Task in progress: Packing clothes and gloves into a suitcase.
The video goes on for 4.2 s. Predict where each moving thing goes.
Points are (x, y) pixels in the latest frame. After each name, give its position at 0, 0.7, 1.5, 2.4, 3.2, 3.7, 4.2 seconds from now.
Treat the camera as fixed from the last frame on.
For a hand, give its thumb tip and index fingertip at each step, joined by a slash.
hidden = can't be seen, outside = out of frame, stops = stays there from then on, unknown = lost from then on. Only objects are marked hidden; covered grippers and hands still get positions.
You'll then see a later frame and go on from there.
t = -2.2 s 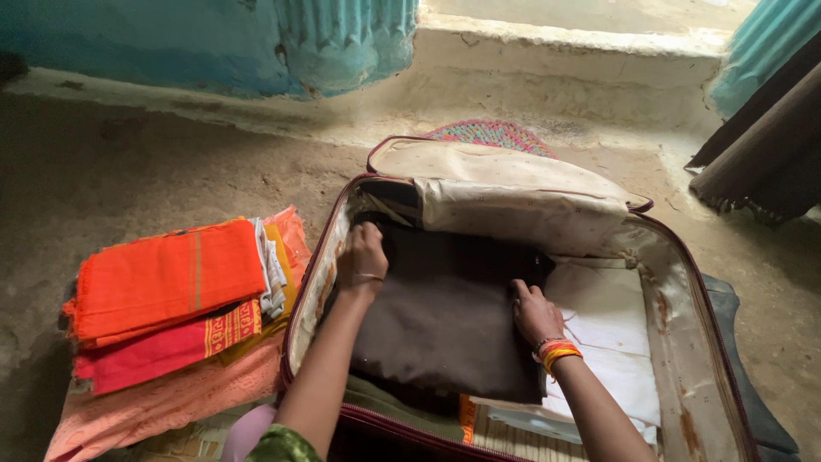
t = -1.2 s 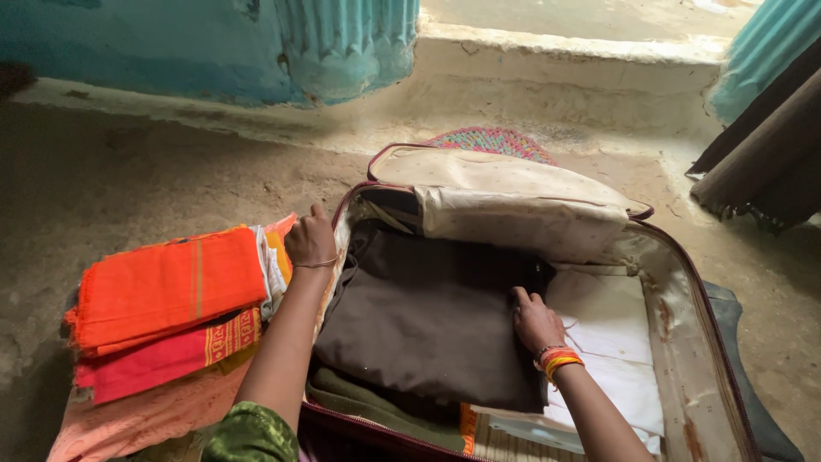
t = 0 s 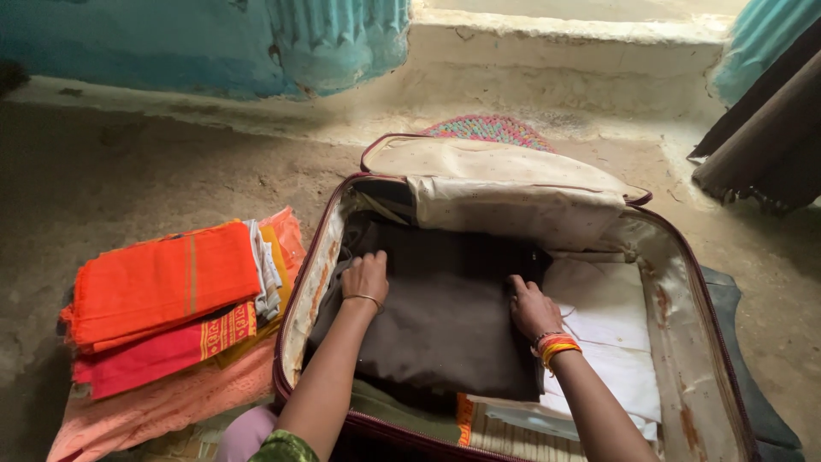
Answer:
left hand: (379, 275)/(381, 268) (399, 267)/(381, 226) (405, 266)/(377, 228) (404, 265)/(376, 226) (362, 285)/(359, 276) (361, 306)/(349, 290) (351, 318)/(347, 317)
right hand: (514, 299)/(512, 278) (512, 297)/(512, 277) (518, 287)/(548, 265) (525, 296)/(546, 274) (506, 338)/(525, 343) (520, 348)/(526, 351) (530, 361)/(539, 359)

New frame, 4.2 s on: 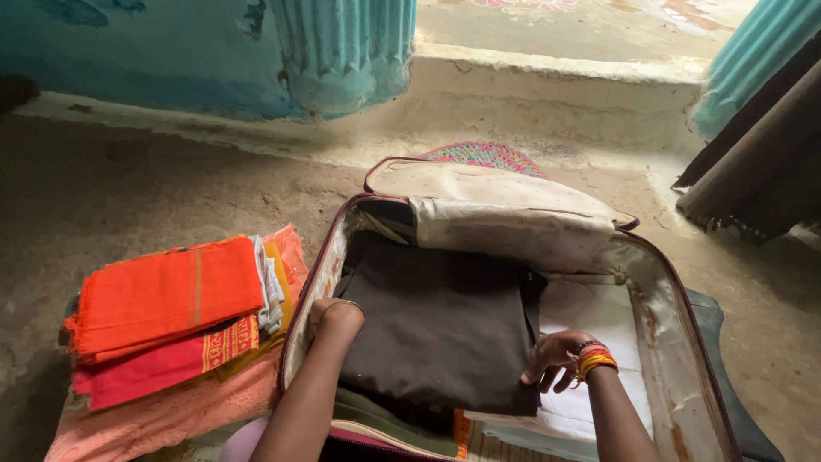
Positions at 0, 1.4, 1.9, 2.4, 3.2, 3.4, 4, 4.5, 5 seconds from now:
left hand: (343, 335)/(339, 334) (361, 285)/(354, 263) (357, 286)/(346, 277) (391, 297)/(380, 258) (385, 278)/(380, 245) (379, 269)/(379, 239) (378, 268)/(373, 254) (369, 259)/(373, 245) (371, 257)/(372, 240)
right hand: (523, 381)/(532, 378) (514, 325)/(532, 336) (518, 317)/(549, 312) (524, 314)/(547, 305) (521, 293)/(549, 301) (515, 300)/(524, 286) (524, 313)/(524, 295) (526, 316)/(523, 285) (528, 325)/(522, 290)

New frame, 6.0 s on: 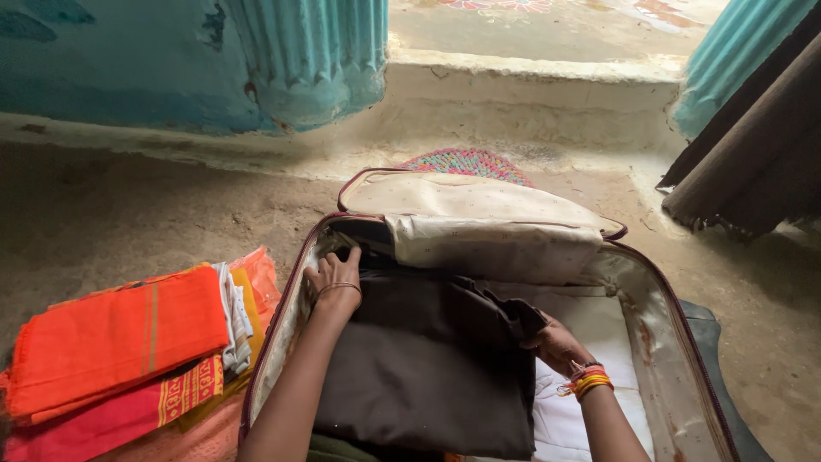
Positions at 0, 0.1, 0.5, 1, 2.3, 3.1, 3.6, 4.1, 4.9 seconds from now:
left hand: (348, 280)/(353, 259) (347, 277)/(348, 244) (352, 275)/(348, 262) (343, 275)/(346, 246) (387, 324)/(353, 275) (347, 412)/(343, 317) (378, 396)/(362, 304) (376, 401)/(369, 314) (379, 398)/(371, 315)
right hand: (524, 345)/(510, 303) (522, 344)/(512, 303) (528, 343)/(517, 305) (525, 318)/(554, 298) (431, 425)/(437, 342) (460, 449)/(437, 349) (457, 422)/(463, 328) stops

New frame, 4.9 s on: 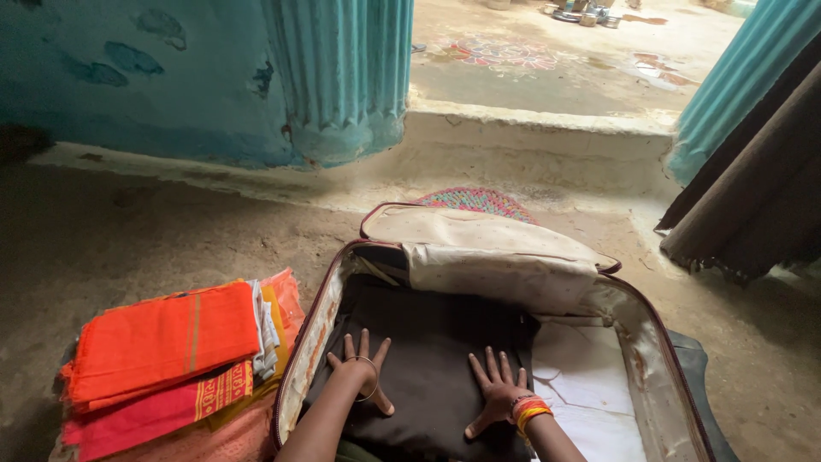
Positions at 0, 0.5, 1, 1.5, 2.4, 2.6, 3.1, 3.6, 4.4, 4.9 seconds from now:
folded orange cloth with gold stripe: (164, 341) (164, 341) (164, 341) (164, 341) (164, 341) (178, 320) (174, 325) (166, 327) (163, 330) (299, 283)
left hand: (391, 415)/(386, 336) (392, 416)/(386, 337) (400, 395)/(379, 325) (405, 391)/(382, 324) (229, 295)/(230, 286) (166, 328)/(140, 314) (150, 347)/(102, 353) (150, 350)/(97, 356) (117, 345)/(96, 336) (270, 283)/(241, 275)
right hand: (468, 442)/(473, 354) (470, 443)/(475, 354) (466, 408)/(486, 345) (469, 406)/(488, 344) (274, 309)/(277, 289) (260, 322)/(272, 296) (266, 323)/(287, 319) (264, 317)/(279, 301) (260, 320)/(264, 310) (382, 286)/(384, 274)

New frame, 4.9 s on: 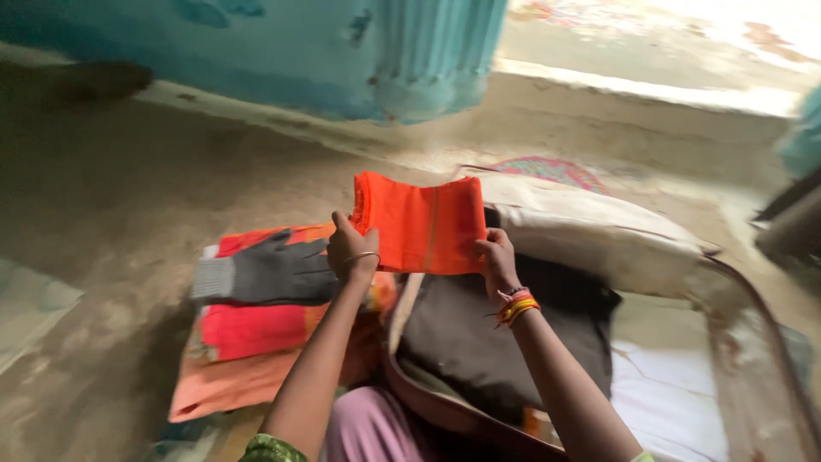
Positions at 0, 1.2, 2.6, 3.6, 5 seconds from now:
folded orange cloth with gold stripe: (419, 227) (618, 328) (630, 357) (652, 374) (669, 362)
left hand: (372, 227)/(347, 216) (553, 306)/(537, 295) (572, 332)/(563, 320) (627, 370)/(608, 321) (619, 418)/(642, 387)
right hand: (475, 244)/(477, 233) (654, 342)/(654, 346) (633, 347)/(647, 370) (674, 366)/(675, 378) (673, 347)/(707, 326)

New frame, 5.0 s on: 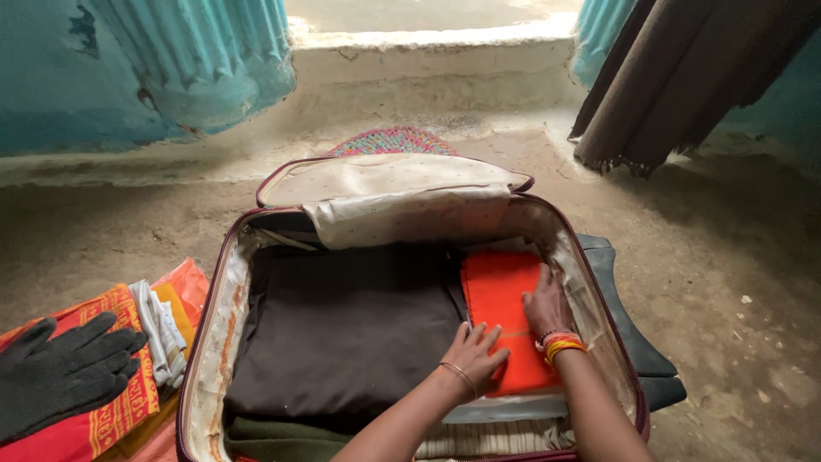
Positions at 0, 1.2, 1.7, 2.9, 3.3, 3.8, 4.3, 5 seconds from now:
left hand: (493, 383)/(506, 344) (504, 391)/(524, 367) (510, 385)/(530, 367) (505, 393)/(489, 384) (494, 353)/(476, 336) (490, 363)/(460, 315) (493, 369)/(470, 320) (486, 372)/(469, 317)
right hand: (525, 294)/(546, 263) (489, 330)/(502, 281) (491, 328)/(504, 273) (469, 332)/(490, 299) (493, 302)/(506, 288) (467, 312)/(472, 293) (507, 304)/(552, 290) (524, 298)/(564, 276)

